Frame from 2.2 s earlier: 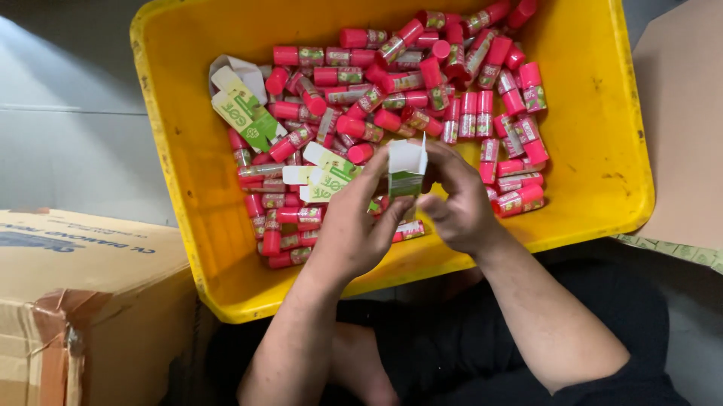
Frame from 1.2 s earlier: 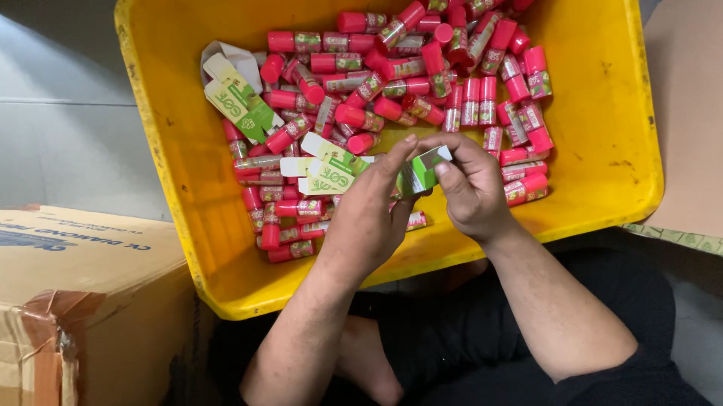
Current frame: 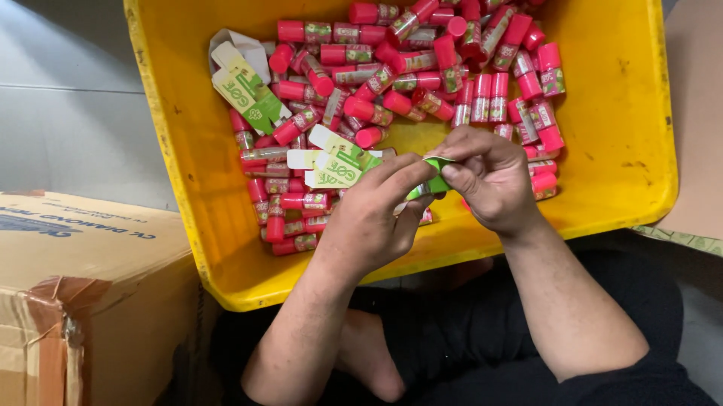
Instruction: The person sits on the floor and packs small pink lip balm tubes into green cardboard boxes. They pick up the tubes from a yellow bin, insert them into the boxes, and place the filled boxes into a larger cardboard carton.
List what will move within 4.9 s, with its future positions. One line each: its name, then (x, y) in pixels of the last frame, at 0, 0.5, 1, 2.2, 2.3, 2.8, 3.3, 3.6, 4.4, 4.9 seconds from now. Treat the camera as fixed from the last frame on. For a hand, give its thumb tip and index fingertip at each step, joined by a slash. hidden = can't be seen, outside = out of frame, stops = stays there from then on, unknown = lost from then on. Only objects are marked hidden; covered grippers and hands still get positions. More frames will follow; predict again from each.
green cardboard lip balm box: (427, 180) (431, 185) (423, 174) (424, 155) (424, 153) (423, 152) (422, 148) (423, 146) (440, 148) (446, 146)
left hand: (428, 197)/(439, 170) (427, 204)/(442, 180) (423, 189)/(421, 163) (416, 206)/(427, 132) (414, 204)/(429, 135) (410, 201)/(428, 134) (403, 200)/(421, 132) (407, 194)/(418, 129) (415, 195)/(431, 146) (419, 194)/(434, 151)
right hand: (446, 171)/(449, 158) (445, 177)/(441, 161) (435, 178)/(440, 165) (424, 208)/(448, 172) (423, 209)/(446, 173) (417, 209)/(442, 177) (418, 209)/(438, 181) (430, 199)/(444, 177) (441, 194)/(455, 157) (448, 201)/(455, 131)

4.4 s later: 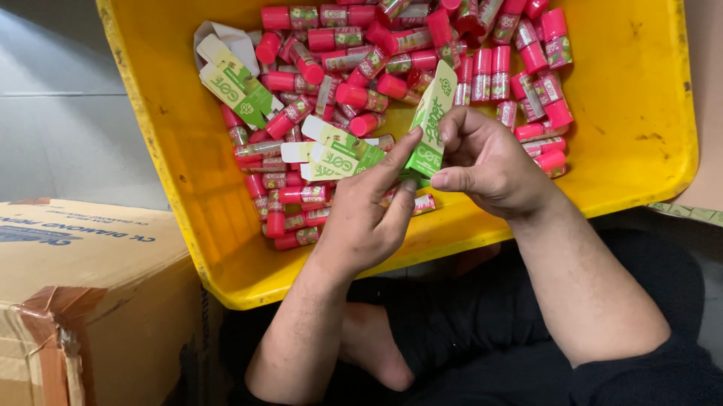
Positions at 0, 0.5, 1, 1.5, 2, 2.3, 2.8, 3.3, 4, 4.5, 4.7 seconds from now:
green cardboard lip balm box: (429, 133) (434, 132) (413, 133) (408, 154) (398, 154) (283, 148) (178, 129) (214, 144) (237, 152) (212, 159) (228, 177)
green cardboard lip balm box: (342, 145) (342, 145) (342, 145) (342, 145) (342, 145) (342, 145) (342, 145) (342, 145) (342, 145) (310, 144) (314, 134)
pink lip balm tube: (366, 124) (366, 124) (366, 124) (366, 124) (366, 124) (366, 124) (346, 130) (325, 91) (297, 103) (231, 152) (240, 176)
left hand: (406, 186)/(418, 132) (410, 184)/(421, 137) (406, 180)/(392, 132) (381, 162)/(406, 142) (407, 199)/(383, 127) (305, 191)/(292, 146) (228, 153)/(187, 132) (257, 166)/(221, 134) (272, 170)/(245, 134) (239, 181)/(216, 157) (242, 203)/(226, 185)
right hand: (434, 181)/(447, 141) (441, 190)/(445, 114) (414, 199)/(415, 100) (422, 172)/(420, 103) (404, 197)/(396, 143) (366, 199)/(350, 81) (347, 152)/(334, 123) (313, 119)/(313, 86) (323, 124)/(284, 78) (311, 184)/(315, 135) (328, 166)/(332, 144)

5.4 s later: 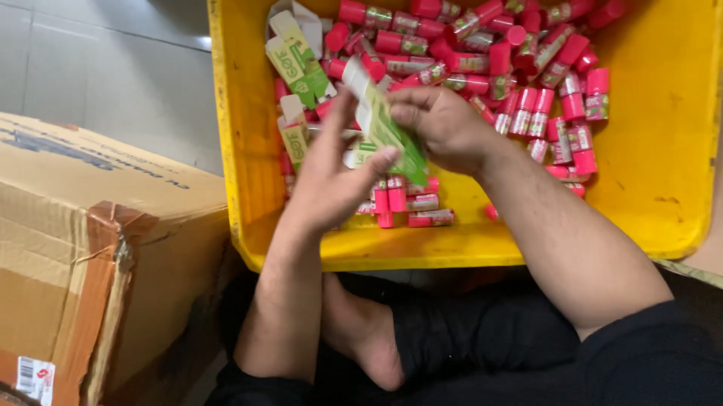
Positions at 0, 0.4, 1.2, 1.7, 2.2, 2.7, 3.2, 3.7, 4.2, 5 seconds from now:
green cardboard lip balm box: (386, 124) (349, 123) (388, 124) (394, 128) (390, 118) (400, 128) (405, 131) (403, 135) stops
left hand: (395, 155)/(349, 85) (369, 150)/(337, 84) (385, 153)/(374, 103) (406, 165)/(381, 105) (384, 146)/(383, 104) (389, 158)/(398, 115) (391, 162)/(402, 119) (400, 158)/(409, 121) (403, 159)/(412, 124) (398, 161)/(405, 130)
right hand: (387, 111)/(375, 103) (388, 175)/(376, 105) (396, 149)/(424, 85) (407, 145)/(411, 114) (394, 136)/(396, 116) (390, 149)/(396, 117) (393, 156)/(418, 129) (413, 126)/(415, 122) (417, 132)/(425, 130) (419, 128)/(415, 127)

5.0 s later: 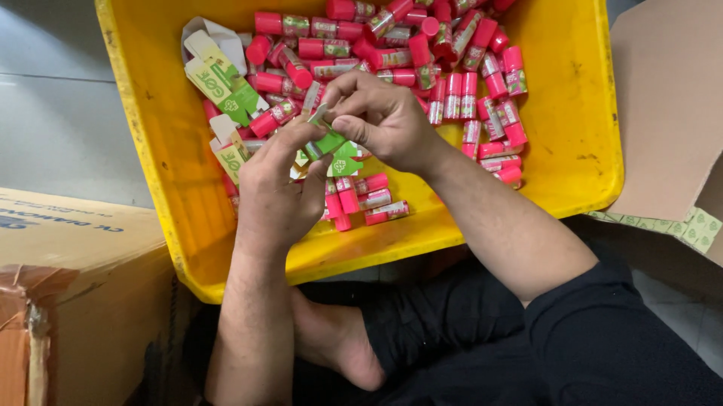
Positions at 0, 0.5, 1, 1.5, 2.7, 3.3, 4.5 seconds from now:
green cardboard lip balm box: (321, 138) (325, 134) (300, 111) (310, 128) (322, 100) (339, 104) (419, 175)
left hand: (322, 165)/(318, 133) (323, 149)/(316, 120) (305, 132)/(297, 94) (330, 152)/(305, 90) (311, 148)/(314, 101) (335, 157)/(337, 110) (394, 228)/(395, 174)
right hand: (336, 128)/(332, 128) (338, 132)/(336, 116) (330, 122)/(328, 100) (325, 154)/(330, 126) (331, 151)/(327, 117) (347, 154)/(334, 94) (401, 227)/(442, 128)

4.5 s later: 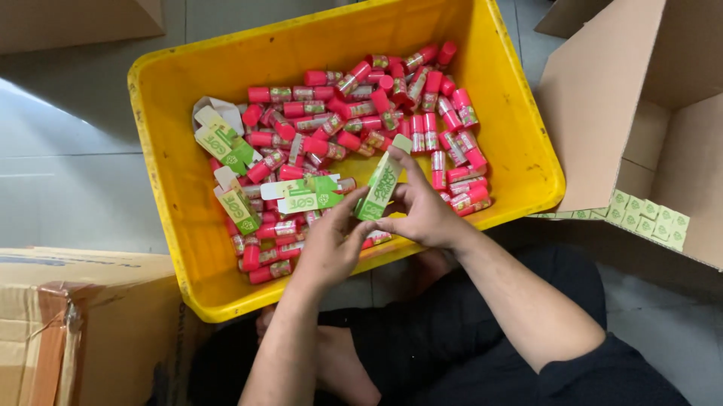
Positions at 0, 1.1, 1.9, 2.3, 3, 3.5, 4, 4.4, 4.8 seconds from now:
green cardboard lip balm box: (236, 204) (236, 204) (236, 204) (236, 204) (224, 181) (229, 191) (276, 176) (307, 182) (335, 184)
green cardboard lip balm box: (382, 183) (374, 189) (371, 177) (364, 170) (390, 152) (420, 142) (412, 141) (398, 153) (368, 166)
pink lip balm tube: hidden hidden hidden hidden hidden hidden (270, 175) (303, 184) (332, 183)
left hand: (366, 227)/(361, 184) (363, 224)/(357, 189) (359, 214)/(349, 182) (338, 207)/(347, 176) (243, 201)/(227, 194) (241, 204)/(214, 194) (297, 181)/(247, 164) (338, 178)/(337, 174) (381, 196)/(357, 173)
right hand: (377, 231)/(394, 145) (366, 232)/(385, 145) (363, 221)/(385, 144) (361, 204)/(372, 145) (372, 184)/(395, 146) (393, 156)/(417, 135) (398, 158)/(414, 123) (389, 173)/(395, 139) (381, 191)/(364, 163)

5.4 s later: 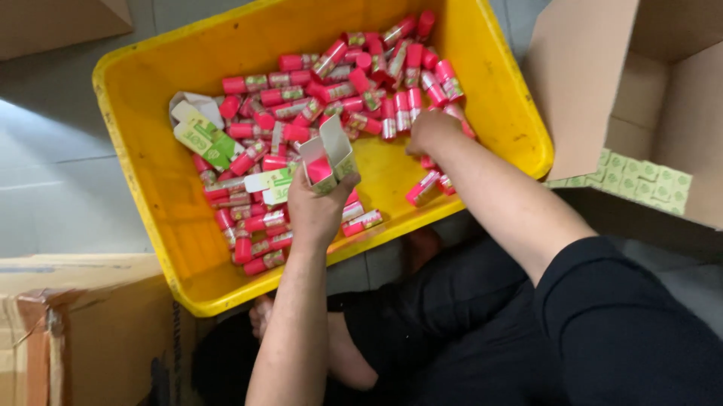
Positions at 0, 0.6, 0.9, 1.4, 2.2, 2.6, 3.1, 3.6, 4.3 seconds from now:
green cardboard lip balm box: (319, 170) (335, 173) (344, 181) (351, 183) (345, 184) (334, 172) (330, 173) (330, 176) (322, 173)
green cardboard lip balm box: (340, 152) (360, 162) (363, 167) (367, 164) (381, 171) (372, 171) (360, 178) stops
pink lip balm tube: (319, 170) (336, 172) (345, 177) (353, 178) (345, 181) (331, 169) (325, 169) (324, 172) (316, 171)
pink lip balm tube: (427, 155) (422, 148) (413, 156) (406, 158) hidden hidden hidden hidden hidden
left hand: (361, 180)/(333, 159) (366, 190)/(340, 158) (371, 194)/(350, 159) (373, 194)/(356, 163) (386, 200)/(355, 164) (369, 186)/(346, 172) (364, 185)/(342, 172) (366, 193)/(343, 175) (358, 183)/(340, 173)
right hand: (413, 145)/(426, 139) (417, 171)/(414, 125) (399, 175)/(412, 146) (420, 163)/(421, 158) (396, 160)/(377, 159) (376, 171)/(364, 163) (374, 176)/(353, 162) (366, 192)/(355, 176) (364, 187)/(356, 172)

